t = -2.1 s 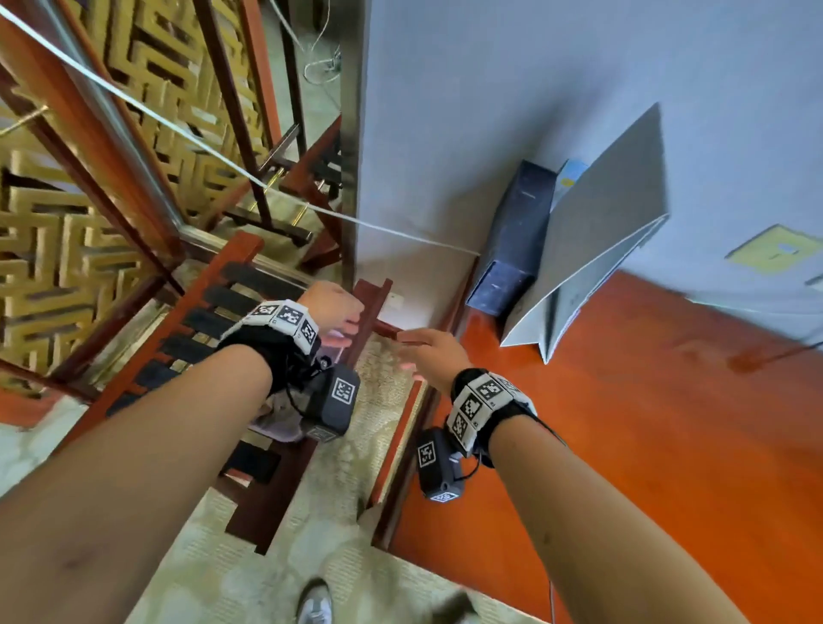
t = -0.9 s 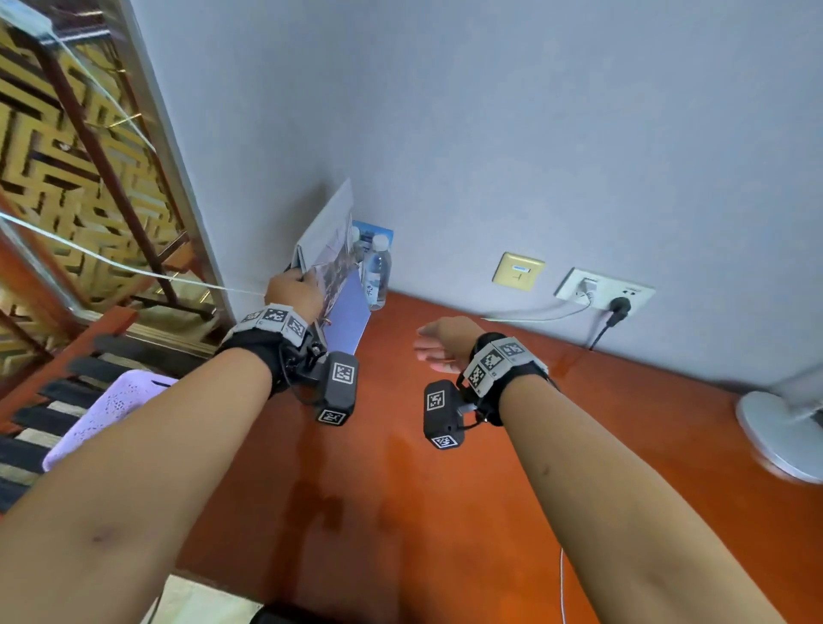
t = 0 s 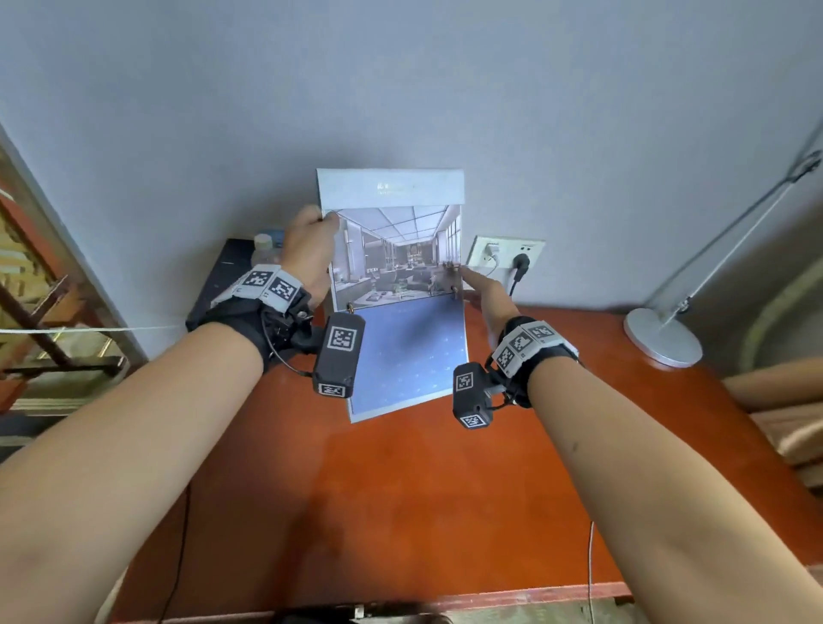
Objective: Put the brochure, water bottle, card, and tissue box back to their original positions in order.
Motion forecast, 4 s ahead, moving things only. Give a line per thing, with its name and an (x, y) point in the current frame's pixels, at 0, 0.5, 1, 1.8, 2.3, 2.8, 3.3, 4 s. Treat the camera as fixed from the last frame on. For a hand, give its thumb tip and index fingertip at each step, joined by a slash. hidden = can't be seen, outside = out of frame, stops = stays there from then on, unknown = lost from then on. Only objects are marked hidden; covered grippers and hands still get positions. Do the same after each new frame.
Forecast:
standing brochure with room photo: (396, 289) (578, 272) (659, 281) (648, 283) (648, 284) (653, 273) stops
clear water bottle with white cap: (264, 252) (264, 252) (264, 252) (264, 252) (264, 252) (264, 252) (264, 252) (271, 272)
left hand: (338, 214)/(333, 227) (566, 225)/(553, 217) (661, 249)/(648, 240) (625, 269)/(626, 244) (619, 280)/(618, 268) (576, 275)/(575, 279) (426, 268)/(422, 269) (272, 239)/(266, 231)
right hand: (454, 267)/(449, 276) (638, 245)/(611, 268) (709, 254)/(697, 267) (687, 256)/(680, 264) (684, 264)/(670, 271) (639, 281)/(634, 285) (482, 265)/(480, 264) (313, 243)/(321, 238)

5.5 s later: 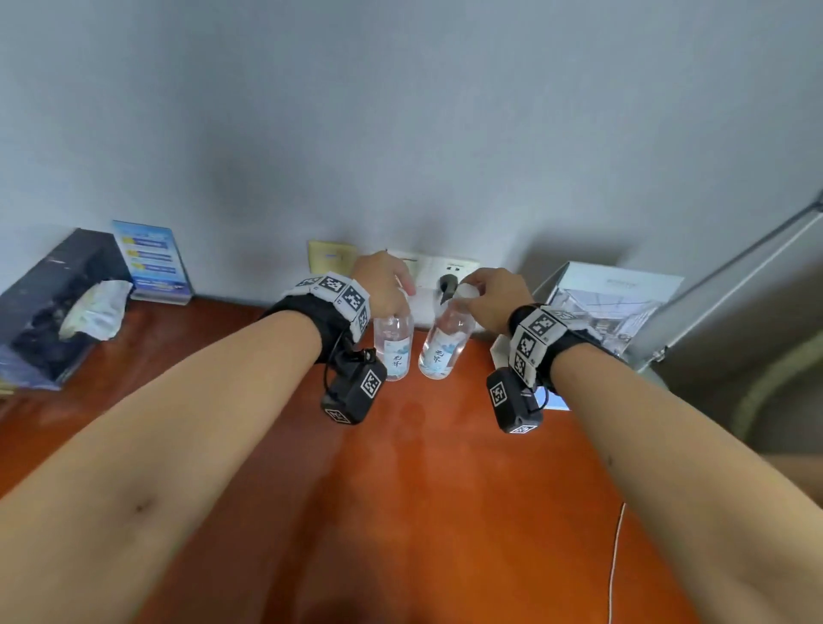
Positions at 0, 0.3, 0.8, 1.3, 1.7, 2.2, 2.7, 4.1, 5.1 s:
clear water bottle with white cap: (393, 337) (451, 335) (458, 330) stops
clear water bottle with white cap: (446, 337) (490, 335) (485, 336) (487, 336) (487, 335) (498, 327) stops
blue card in clear stand: (152, 262) (152, 262) (152, 262) (152, 262) (152, 262) (152, 262) (152, 262) (164, 270) (405, 337)
left hand: (406, 315)/(413, 295) (465, 307)/(473, 285) (471, 309)/(481, 290) (474, 305)/(487, 291) (474, 302)/(486, 293) (457, 291)/(464, 274) (269, 262)/(258, 276) (116, 235)/(111, 228) (382, 303)/(382, 307)
right hand: (453, 301)/(460, 288) (501, 304)/(506, 289) (501, 315)/(501, 294) (502, 316)/(500, 297) (503, 312)/(502, 294) (485, 290)/(502, 267) (289, 276)/(300, 281) (161, 247)/(174, 234) (442, 307)/(435, 304)

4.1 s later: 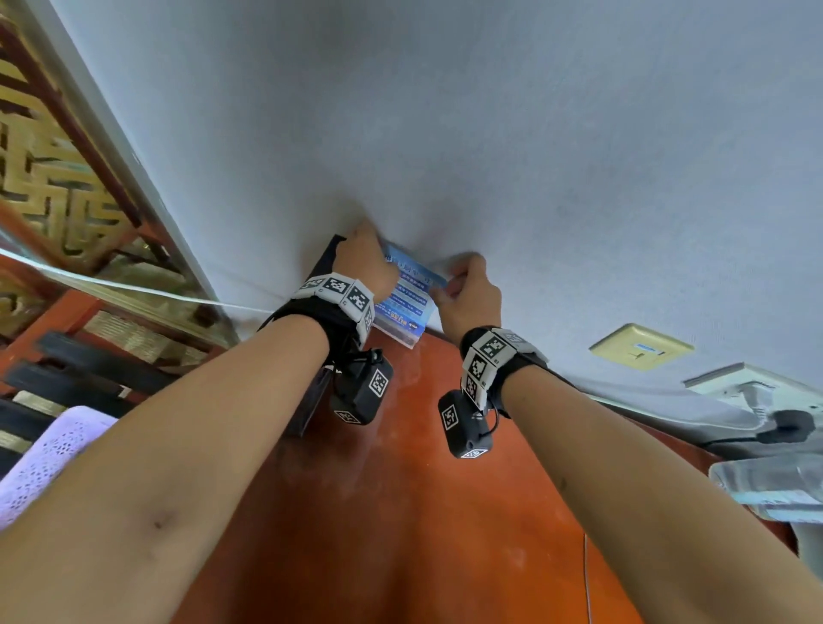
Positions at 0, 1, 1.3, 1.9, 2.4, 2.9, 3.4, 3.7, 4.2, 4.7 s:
blue card in clear stand: (406, 299) (725, 491) (795, 530) (697, 462) (691, 443) (700, 447) (721, 448) stops
dark tissue box: (315, 289) (315, 289) (315, 289) (315, 289) (315, 289) (315, 289) (315, 289) (325, 278) (335, 286) (423, 329)
left hand: (386, 261)/(375, 246) (800, 501)/(782, 496) outside (760, 458)/(746, 453) (749, 430)/(737, 426) (747, 447)/(734, 424) (567, 390)/(553, 357) (387, 343)/(367, 308) (333, 339)/(290, 299) (411, 386)/(420, 333)
right hand: (434, 288)/(450, 271) outside outside outside/(806, 478) (818, 458)/(796, 452) outside/(816, 434) (680, 444)/(654, 417) (479, 392)/(460, 363) (408, 373)/(404, 331) (491, 379)/(489, 302)

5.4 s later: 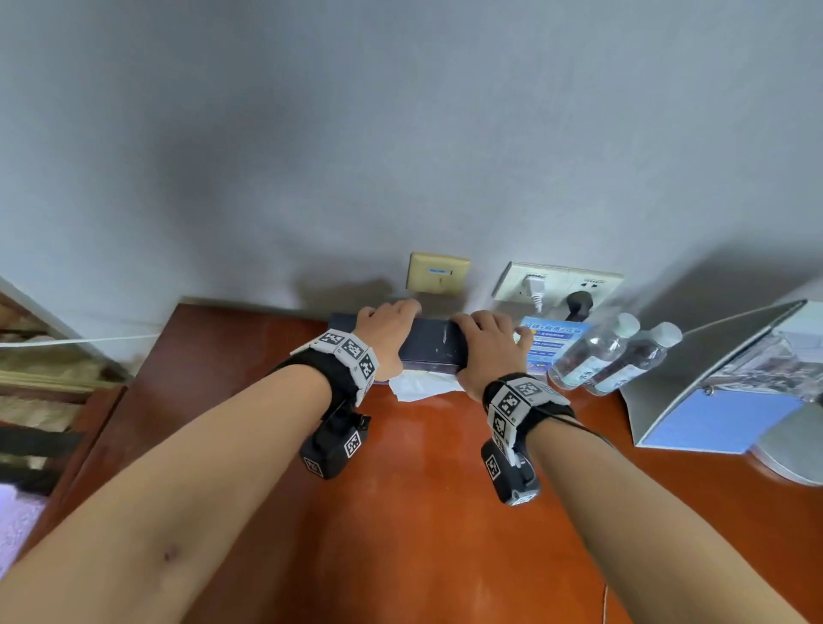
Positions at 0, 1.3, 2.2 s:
dark tissue box: (422, 345) (408, 376) (414, 391)
left hand: (392, 362)/(417, 314) (361, 337)/(345, 320) (362, 339)/(343, 368)
right hand: (467, 364)/(454, 319) (472, 372)/(486, 331) (472, 362)/(488, 386)

